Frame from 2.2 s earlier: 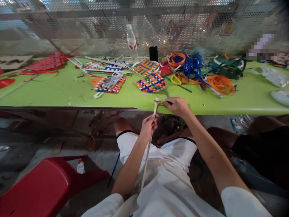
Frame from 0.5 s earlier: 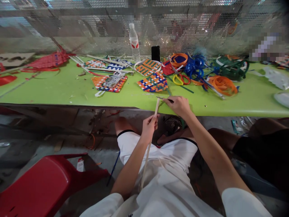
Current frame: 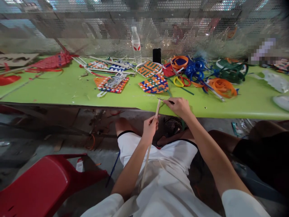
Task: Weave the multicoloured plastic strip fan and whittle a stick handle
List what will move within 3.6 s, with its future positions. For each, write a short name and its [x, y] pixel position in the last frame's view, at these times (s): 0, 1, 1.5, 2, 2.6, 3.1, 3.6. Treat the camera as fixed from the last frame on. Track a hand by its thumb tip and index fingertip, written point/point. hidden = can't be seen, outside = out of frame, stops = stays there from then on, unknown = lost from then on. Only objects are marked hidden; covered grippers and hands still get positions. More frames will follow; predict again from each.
long pale wooden stick: [149, 146] [129, 102] [132, 63] [148, 72] hidden hidden [184, 73]
slim metal craft knife: [168, 101] [206, 87] [196, 49] [177, 64] [172, 67] hidden hidden
left hand: [160, 115]/[161, 117] [131, 91]/[133, 93] [133, 66]/[133, 71] [147, 72]/[150, 72] [150, 74]/[154, 75] unknown
right hand: [165, 101]/[168, 104] [208, 84]/[197, 92] [198, 42]/[191, 59] [176, 65]/[176, 64] [159, 80]/[159, 79] unknown

